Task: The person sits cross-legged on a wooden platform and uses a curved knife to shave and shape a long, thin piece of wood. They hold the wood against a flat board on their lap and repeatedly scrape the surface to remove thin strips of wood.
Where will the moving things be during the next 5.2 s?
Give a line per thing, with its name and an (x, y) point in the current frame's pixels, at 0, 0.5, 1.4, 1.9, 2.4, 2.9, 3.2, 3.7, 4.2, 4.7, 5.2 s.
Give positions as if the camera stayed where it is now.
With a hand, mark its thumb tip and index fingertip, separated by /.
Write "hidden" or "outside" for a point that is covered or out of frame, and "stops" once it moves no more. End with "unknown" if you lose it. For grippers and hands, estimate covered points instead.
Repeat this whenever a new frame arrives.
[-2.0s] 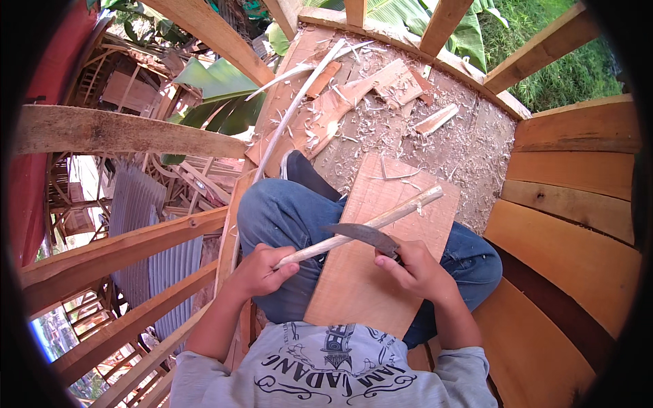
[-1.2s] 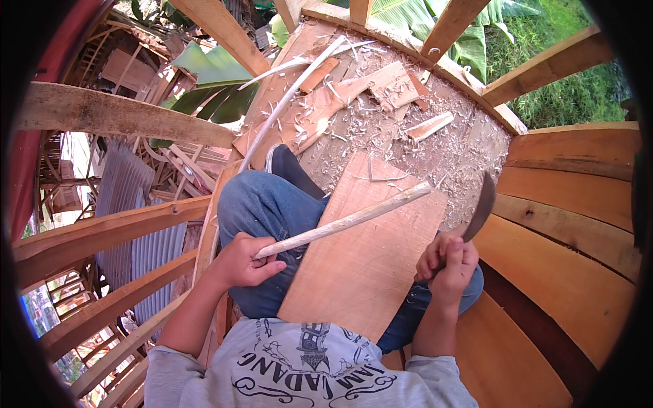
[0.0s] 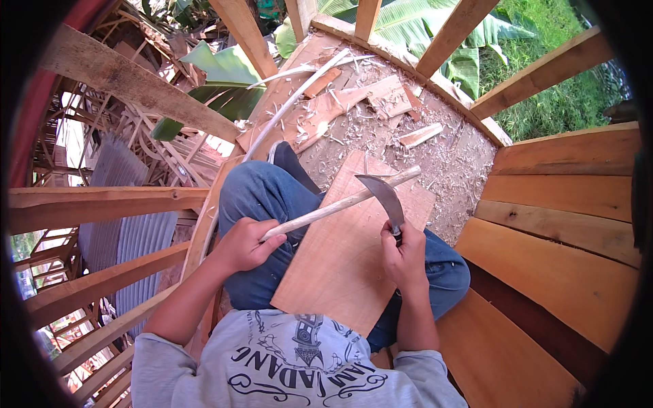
pale whittled wooden stick: (342, 205) (341, 200) (340, 194) (341, 195) (344, 193) (344, 194) (345, 195) (340, 193) (338, 190) (333, 189) (325, 191)
curved knife with dark handle: (391, 205) (425, 206) (369, 188) (353, 199) (370, 191) (399, 185) (378, 193) (394, 179) (397, 171) (396, 170) (355, 192)
right hand: (387, 232)/(387, 234) (415, 224)/(414, 229) (385, 202)/(393, 212) (378, 207)/(387, 218) (385, 204)/(391, 210) (395, 205)/(401, 215) (386, 207)/(396, 213) (387, 201)/(399, 206) (392, 194)/(405, 199) (392, 193)/(405, 197) (372, 202)/(385, 206)

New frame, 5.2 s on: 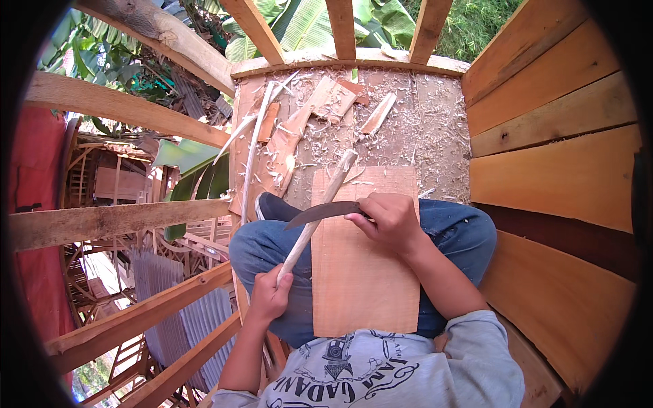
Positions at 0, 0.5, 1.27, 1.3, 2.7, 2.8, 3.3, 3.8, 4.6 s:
pale whittled wooden stick: (316, 217) (306, 212) (326, 222) (326, 222) (323, 225) (322, 223) (325, 225) (321, 214) (344, 233)
curved knife with dark handle: (335, 209) (346, 183) (372, 182) (371, 182) (374, 182) (350, 224) (466, 138) (422, 148) (362, 212)
left hand: (290, 273)/(289, 278) (289, 266)/(286, 280) (294, 273)/(290, 285) (293, 273)/(290, 285) (296, 276)/(289, 283) (295, 277)/(289, 283) (300, 279)/(290, 284) (297, 269)/(293, 273) (334, 274)/(349, 288)
right hand: (355, 209)/(369, 206) (361, 193)/(374, 192) (373, 204)/(383, 210) (373, 202)/(384, 208) (372, 213)/(386, 225) (364, 224)/(378, 234) (421, 167)/(430, 188) (406, 174)/(410, 193) (365, 228)/(382, 226)

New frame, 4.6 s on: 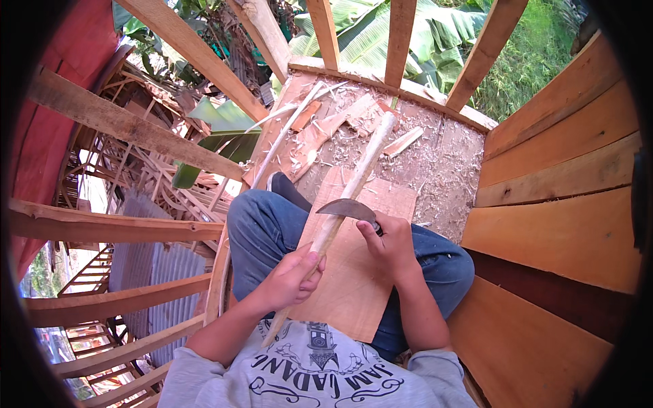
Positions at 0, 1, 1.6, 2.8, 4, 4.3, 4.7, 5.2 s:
pale whittled wooden stick: (335, 218) (358, 221) (356, 213) (355, 226) (352, 217) (351, 219) (331, 211) (360, 220)
curved knife with dark handle: (356, 210) (451, 176) (373, 213) (435, 182) (373, 209) (373, 211) (405, 183) (379, 211)
left hand: (313, 249)/(322, 269) (331, 274)/(331, 287) (342, 257)/(337, 247) (331, 275)/(329, 271) (334, 255)/(327, 245) (334, 259)/(326, 249) (311, 256)/(306, 247) (340, 255)/(335, 239)
right hand: (354, 223)/(370, 230) (450, 183)/(441, 214) (361, 225)/(395, 231) (430, 187)/(431, 215) (363, 220)/(400, 223) (362, 220)/(399, 222) (398, 191)/(413, 213) (366, 222)/(404, 225)

